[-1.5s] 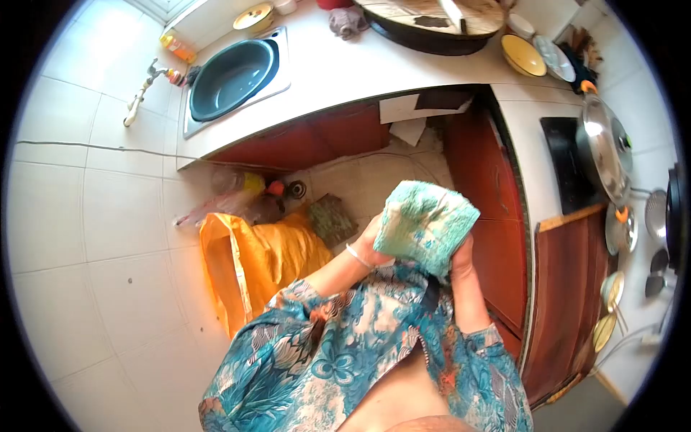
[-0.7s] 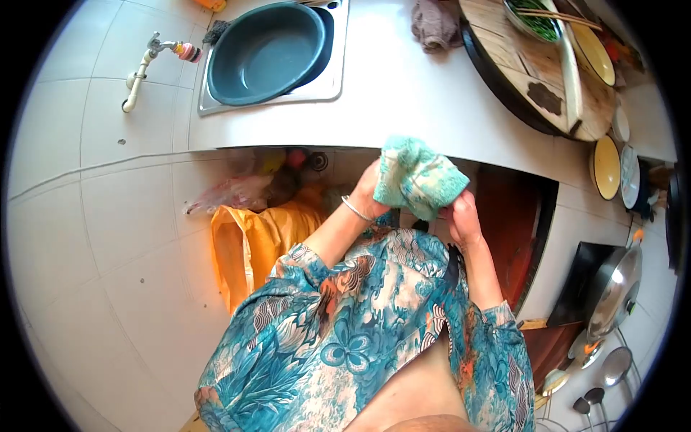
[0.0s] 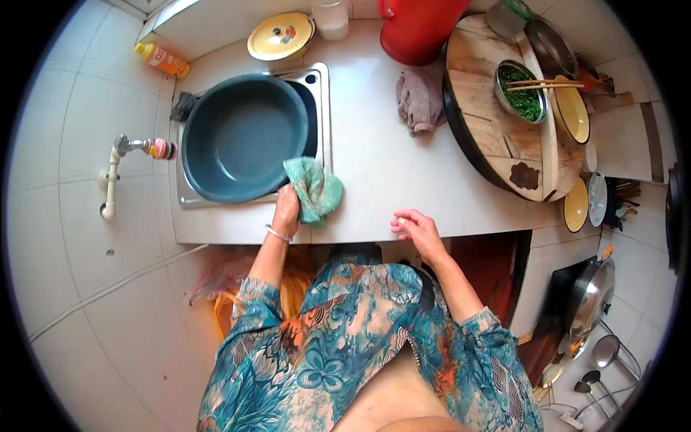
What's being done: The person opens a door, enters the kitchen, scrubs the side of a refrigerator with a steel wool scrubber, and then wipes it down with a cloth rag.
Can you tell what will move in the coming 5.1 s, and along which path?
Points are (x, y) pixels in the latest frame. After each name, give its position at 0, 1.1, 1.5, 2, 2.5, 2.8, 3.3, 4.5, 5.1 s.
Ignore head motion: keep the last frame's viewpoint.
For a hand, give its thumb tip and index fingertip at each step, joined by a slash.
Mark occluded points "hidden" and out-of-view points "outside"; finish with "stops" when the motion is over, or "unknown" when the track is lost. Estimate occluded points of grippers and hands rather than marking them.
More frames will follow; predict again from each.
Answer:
green cloth rag: (313, 188) (393, 180) stops
left hand: (296, 178)/(312, 176) (375, 164)/(396, 168) (369, 177)/(379, 179) (369, 179)/(379, 182) (369, 180)/(380, 184) (369, 183)/(381, 186) (370, 178)/(381, 183) (369, 181)/(379, 187) (369, 183)/(379, 189)
right hand: (401, 220)/(395, 215) (417, 161)/(411, 155) (418, 157)/(419, 150) stops

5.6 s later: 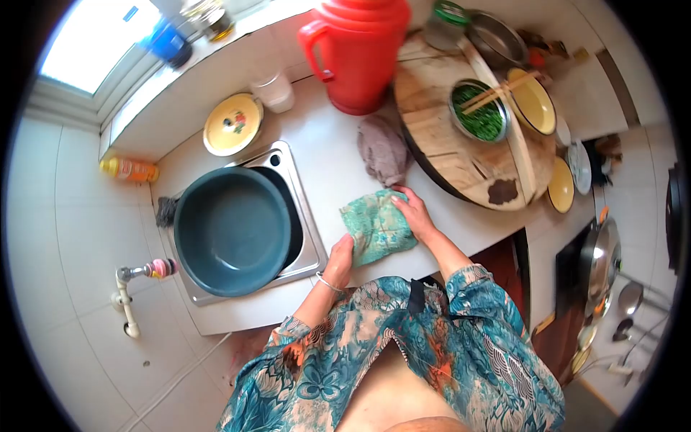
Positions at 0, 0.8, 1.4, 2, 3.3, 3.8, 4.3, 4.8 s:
green cloth rag: (378, 226) (396, 237) (421, 274) (487, 316) (527, 368) (540, 363) hidden hidden
left hand: (351, 237)/(361, 232) (366, 247)/(376, 243) (398, 271)/(413, 265) (489, 305)/(494, 305) (538, 366)/(532, 364) (507, 372)/(504, 372) (483, 408)/(481, 406) outside/(459, 431)
right hand: (392, 202)/(393, 189) (422, 237)/(427, 215) (445, 280)/(451, 248) (501, 332)/(520, 318) (507, 397)/(512, 395) outside outside outside

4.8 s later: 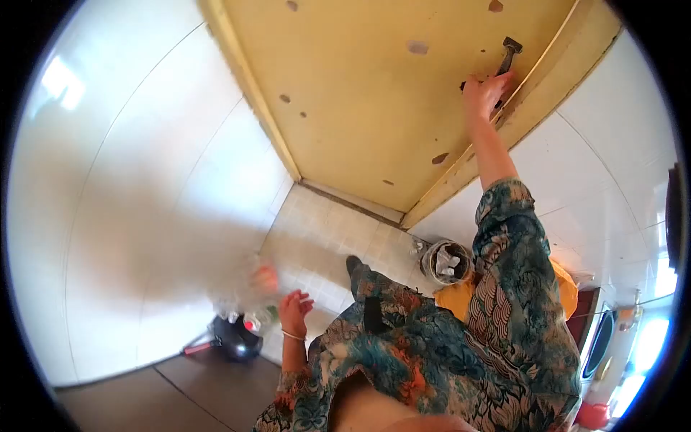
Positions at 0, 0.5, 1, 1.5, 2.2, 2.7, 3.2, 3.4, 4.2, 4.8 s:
yellow wooden door: (373, 92) (317, 58) (258, 66) (226, 89) (253, 81) (265, 90) (265, 90) (264, 93) (264, 100) (258, 100)
left hand: (296, 294)/(298, 290) (301, 254)/(306, 250) (302, 240)/(308, 238) (305, 206)/(311, 204) (413, 10)/outside (409, 5)/outside (406, 35)/outside (405, 36)/outside stops
right hand: (470, 75)/(505, 71) (477, 36)/(498, 25) (423, 31)/(432, 8) (388, 25)/outside (387, 27)/(399, 13) (406, 16)/outside outside outside outside outside

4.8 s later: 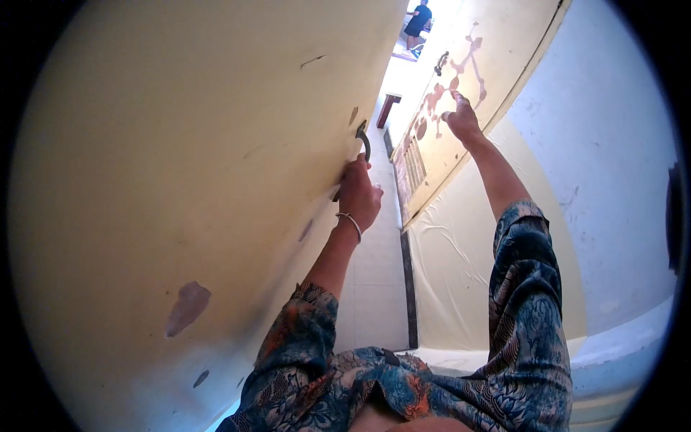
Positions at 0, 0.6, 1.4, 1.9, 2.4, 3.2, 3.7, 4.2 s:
yellow wooden door: (252, 219) (247, 212) (239, 193) (235, 193) (245, 184) (251, 192) (309, 215) (341, 245)
left hand: (377, 187)/(366, 157) (377, 189)/(367, 158) (381, 191)/(369, 157) (381, 191)/(367, 155) (378, 189)/(368, 154) (395, 193)/(389, 174) (436, 248)/(440, 225) (453, 277)/(457, 256)
right hand: (445, 111)/(454, 91) (453, 105)/(462, 87) (471, 81)/(480, 61) (472, 85)/(479, 69) (409, 173)/(419, 155) (337, 400)/(349, 386) (322, 404)/(334, 393) (305, 419)/(318, 409)

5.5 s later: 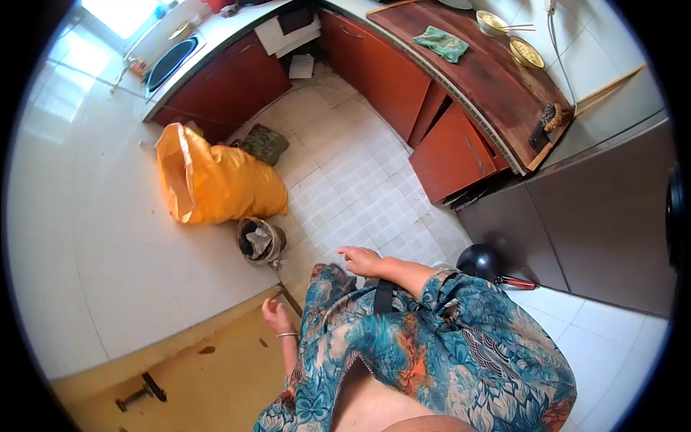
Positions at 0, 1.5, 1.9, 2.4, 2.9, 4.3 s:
steel wool scrubber: hidden hidden (179, 45) (179, 45) (179, 45) (232, 5)
left hand: (275, 306)/(265, 299) (284, 142)/(283, 142) (259, 94)/(257, 95) (247, 68)/(245, 69) (213, 23)/(207, 20) (227, 6)/(227, 6)
right hand: (349, 265)/(340, 253) (355, 101)/(349, 99) (322, 72)/(318, 70) (284, 19)/(280, 15) (281, 15)/(280, 7) (283, 16)/(281, 9)

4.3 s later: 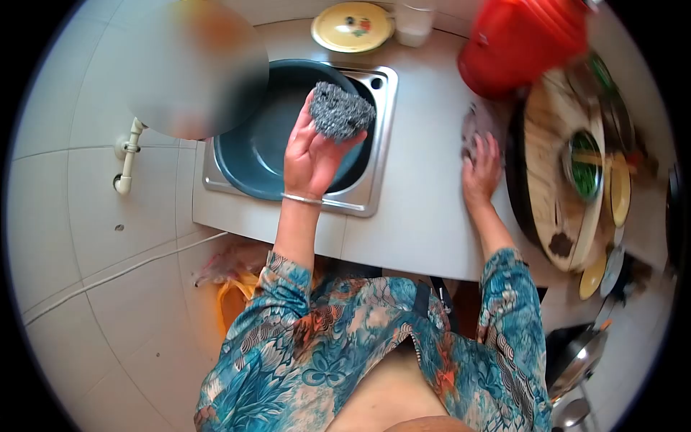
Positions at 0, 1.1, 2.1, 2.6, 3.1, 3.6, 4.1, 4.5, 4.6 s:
steel wool scrubber: (341, 111) (488, 409) outside outside outside outside outside stops
left hand: (318, 125)/(323, 94) (488, 403)/(497, 401) outside outside outside outside outside outside outside
right hand: (471, 161)/(479, 138) (412, 373)/(416, 375) (382, 403)/(381, 406) (400, 416)/(398, 418) (407, 416)/(407, 419) (411, 416)/(412, 420) (411, 416)/(410, 418) (412, 417)/(413, 419) (415, 417)/(416, 420)

